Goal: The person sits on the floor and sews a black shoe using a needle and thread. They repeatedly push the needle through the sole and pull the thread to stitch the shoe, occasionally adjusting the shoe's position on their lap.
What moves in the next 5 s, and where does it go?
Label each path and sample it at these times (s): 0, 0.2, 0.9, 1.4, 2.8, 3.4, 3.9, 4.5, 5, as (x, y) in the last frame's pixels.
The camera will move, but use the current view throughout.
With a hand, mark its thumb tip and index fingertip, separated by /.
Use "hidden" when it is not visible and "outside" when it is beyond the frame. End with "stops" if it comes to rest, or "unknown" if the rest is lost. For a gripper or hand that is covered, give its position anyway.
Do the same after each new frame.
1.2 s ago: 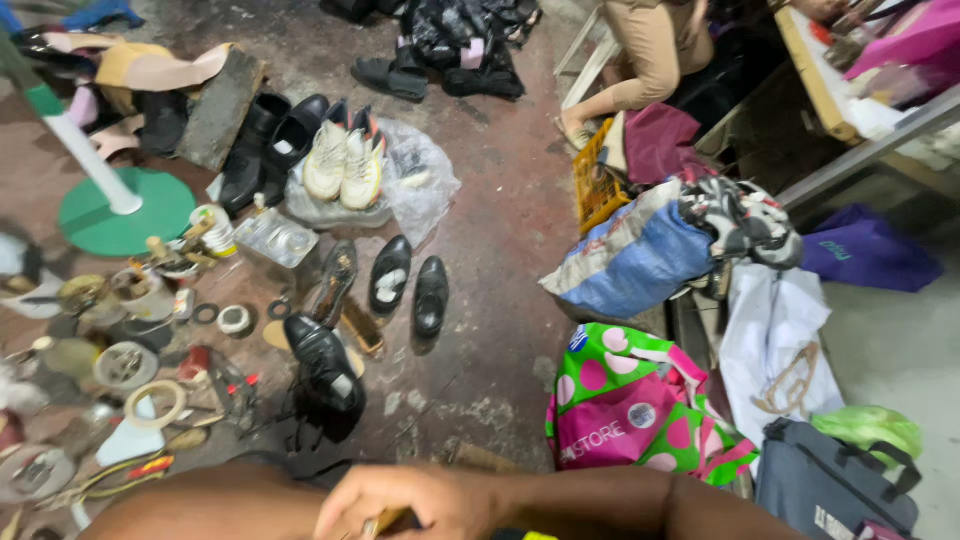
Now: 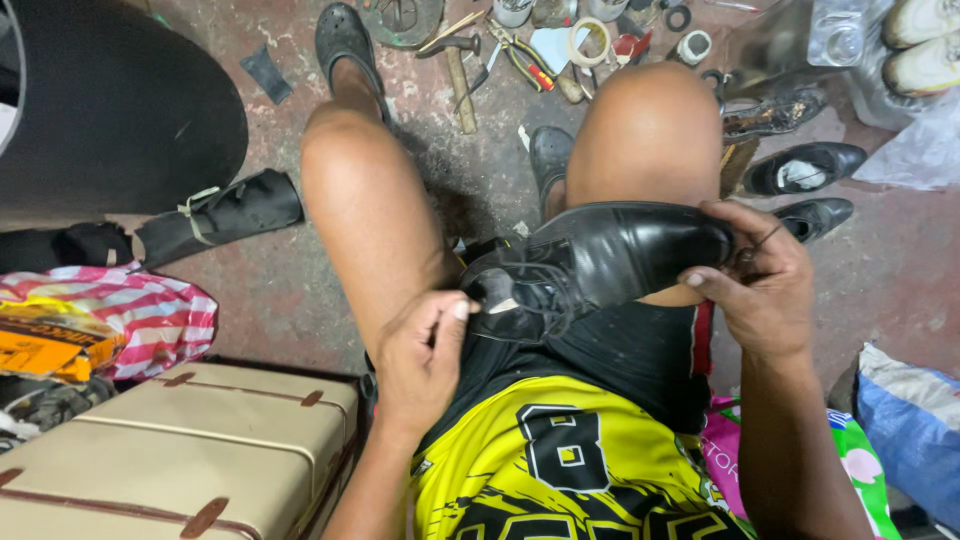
black lace-up leather shoe: (597, 267) (598, 271) (591, 278) (589, 272) (551, 265) (520, 288) (564, 266) (581, 270) (588, 261)
wooden-handled stitching awl: (749, 252) (757, 252) (729, 267) (735, 254) (700, 257) (857, 246) hidden hidden hidden
thin black thread: hidden hidden hidden (404, 331) hidden (686, 275) (415, 329) (426, 308) (431, 304)
left hand: (458, 306)/(465, 305) (440, 316)/(449, 307) (488, 311)/(470, 338) (289, 359)/(291, 389) (479, 300)/(482, 287) (477, 330)/(484, 329) (504, 333)/(511, 336) (480, 314)/(516, 301) (501, 260)/(554, 248)
right hand: (686, 273)/(711, 210) (696, 273)/(721, 215) (671, 292)/(693, 231) (676, 270)/(703, 213) (653, 310)/(672, 210) (805, 251)/(802, 260) (647, 233)/(684, 246) (703, 214)/(704, 208) (719, 205)/(685, 212)

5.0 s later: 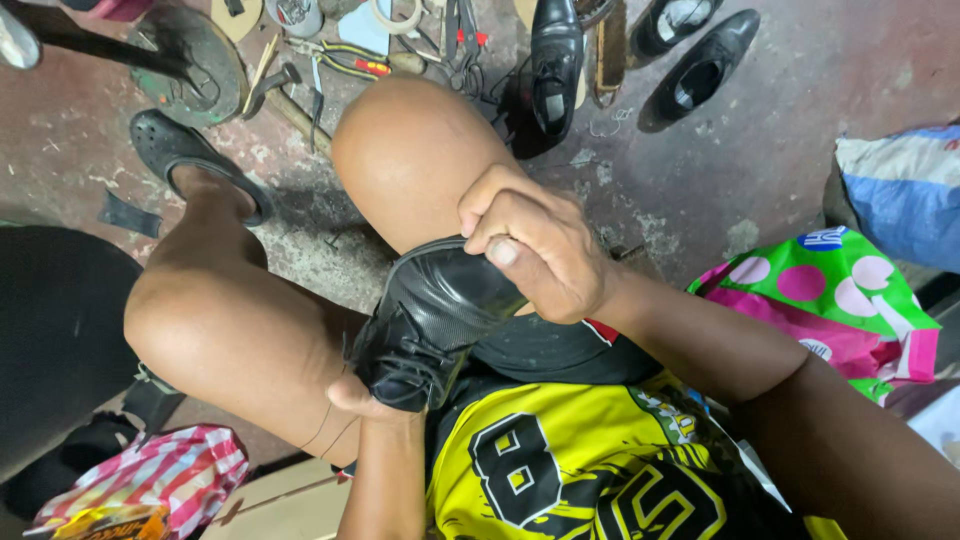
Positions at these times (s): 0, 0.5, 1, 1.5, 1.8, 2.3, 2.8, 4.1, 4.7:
black lace-up leather shoe: (438, 320) (431, 321) (432, 328) (425, 326) (429, 327) (433, 323) (462, 300) (423, 355) (344, 427)
wooden-handled stitching awl: hidden hidden (544, 183) (629, 233) (572, 255) (566, 248) (560, 151) (594, 286) hidden
thin black thread: (326, 428) (322, 435) (322, 447) (552, 242) (544, 238) (530, 230) (459, 248) (494, 313) (581, 214)
left hand: (369, 349)/(434, 286) (317, 397)/(399, 285) (286, 366)/(339, 292) (341, 427)/(352, 398) (383, 407)/(363, 414) (402, 385)/(322, 361) (535, 290)/(447, 221) (315, 326)/(400, 316) (187, 364)/(274, 393)
right hand: (495, 241)/(483, 246) (487, 235)/(480, 242) (537, 199)/(509, 217) (590, 253)/(592, 243) (540, 302)/(539, 243) (530, 271)/(553, 265) (547, 184)/(556, 219) (605, 237)/(580, 271) (688, 164)/(675, 153)

